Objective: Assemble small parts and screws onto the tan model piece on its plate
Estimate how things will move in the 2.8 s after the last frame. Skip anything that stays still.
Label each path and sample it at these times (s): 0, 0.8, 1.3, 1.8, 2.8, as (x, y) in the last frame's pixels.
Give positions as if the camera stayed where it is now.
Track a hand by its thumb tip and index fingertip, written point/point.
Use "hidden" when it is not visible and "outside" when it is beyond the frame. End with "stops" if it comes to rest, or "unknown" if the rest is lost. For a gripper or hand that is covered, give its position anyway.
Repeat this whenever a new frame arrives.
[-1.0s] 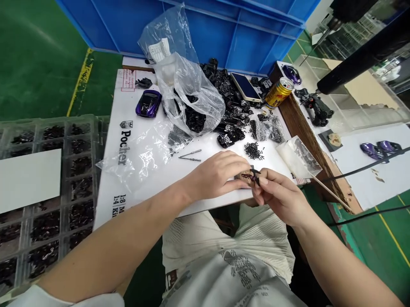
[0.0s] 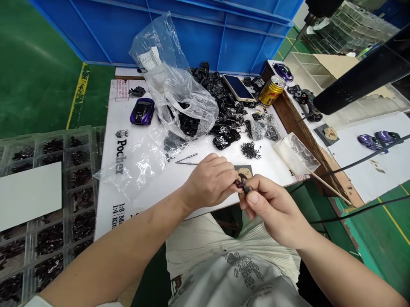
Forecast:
small black plastic part: (244, 184) (248, 181) (251, 179) (249, 179) (247, 174)
left hand: (243, 189)/(233, 188) (248, 184)/(234, 194) (247, 185)/(231, 194) (250, 186)/(234, 196) (242, 188)/(247, 168)
right hand: (247, 195)/(245, 202) (252, 194)/(246, 180) (252, 184)/(245, 179) (252, 184)/(246, 179) (255, 181)/(254, 182)

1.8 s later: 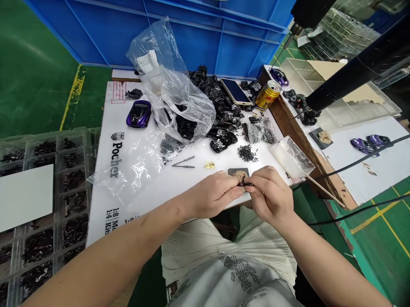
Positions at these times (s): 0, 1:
left hand: (246, 190)/(231, 200) (239, 191)/(244, 171)
right hand: (248, 187)/(242, 183) (252, 184)/(250, 186)

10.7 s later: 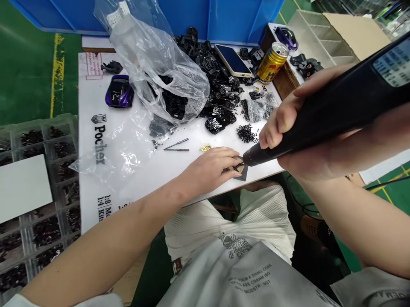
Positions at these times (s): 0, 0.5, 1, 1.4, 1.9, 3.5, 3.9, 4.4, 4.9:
black electric screwdriver: (333, 109) (326, 114) (318, 120) (325, 114) (319, 112) (354, 66) outside stops
small black plastic part: (238, 166) hidden hidden hidden hidden (236, 165) (238, 163) (242, 161) (249, 165)
left hand: (239, 172)/(242, 167) (242, 168)/(242, 169) (242, 168)/(243, 166) (242, 169)/(243, 166) (242, 169)/(242, 166) (242, 180)/(242, 155) (237, 176)/(239, 151) (239, 163)/(233, 162) (242, 171)/(238, 164)

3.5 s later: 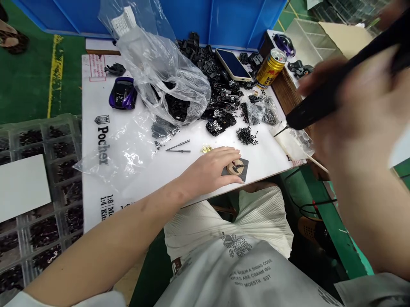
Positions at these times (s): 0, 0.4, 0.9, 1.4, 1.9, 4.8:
black electric screwdriver: (346, 78) outside outside outside outside hidden
small black plastic part: (236, 166) (238, 165) (242, 162) (249, 166) (240, 165) hidden
left hand: (242, 181)/(241, 157) (237, 177)/(239, 153) (239, 164)/(234, 163) (242, 172)/(238, 165) (237, 156)/(228, 171) (240, 171)/(230, 187)
right hand: (338, 83)/(303, 72) (249, 164)/(248, 168) (251, 162)/(249, 173) (249, 173)/(246, 180) (243, 169)/(241, 174) unknown

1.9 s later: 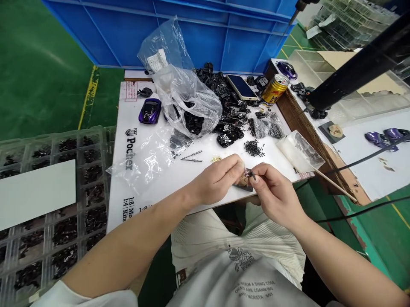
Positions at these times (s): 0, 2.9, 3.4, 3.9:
small black plastic part: (249, 174) hidden (248, 178) (229, 148)
left hand: (246, 165)/(237, 179) (249, 178)/(239, 193) (254, 187)/(248, 183) (231, 155)/(239, 144)

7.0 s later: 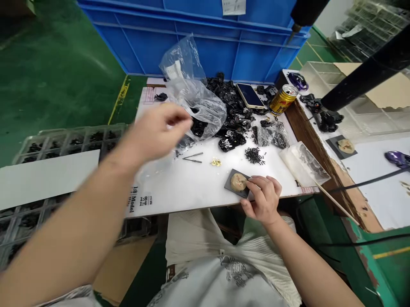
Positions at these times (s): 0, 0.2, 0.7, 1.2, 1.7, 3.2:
small black plastic part: hidden hidden hidden (236, 169) (242, 175) (239, 175)
left hand: (196, 124)/(195, 119) (200, 132)/(202, 128) (206, 127)/(204, 127) (242, 170)/(244, 169) (239, 175)/(242, 178) (231, 179)/(239, 173)
right hand: (243, 199)/(245, 182) (243, 198)/(245, 183) (254, 202)/(250, 179) (237, 183)/(237, 176) (243, 180)/(242, 179) (243, 186)/(238, 184)

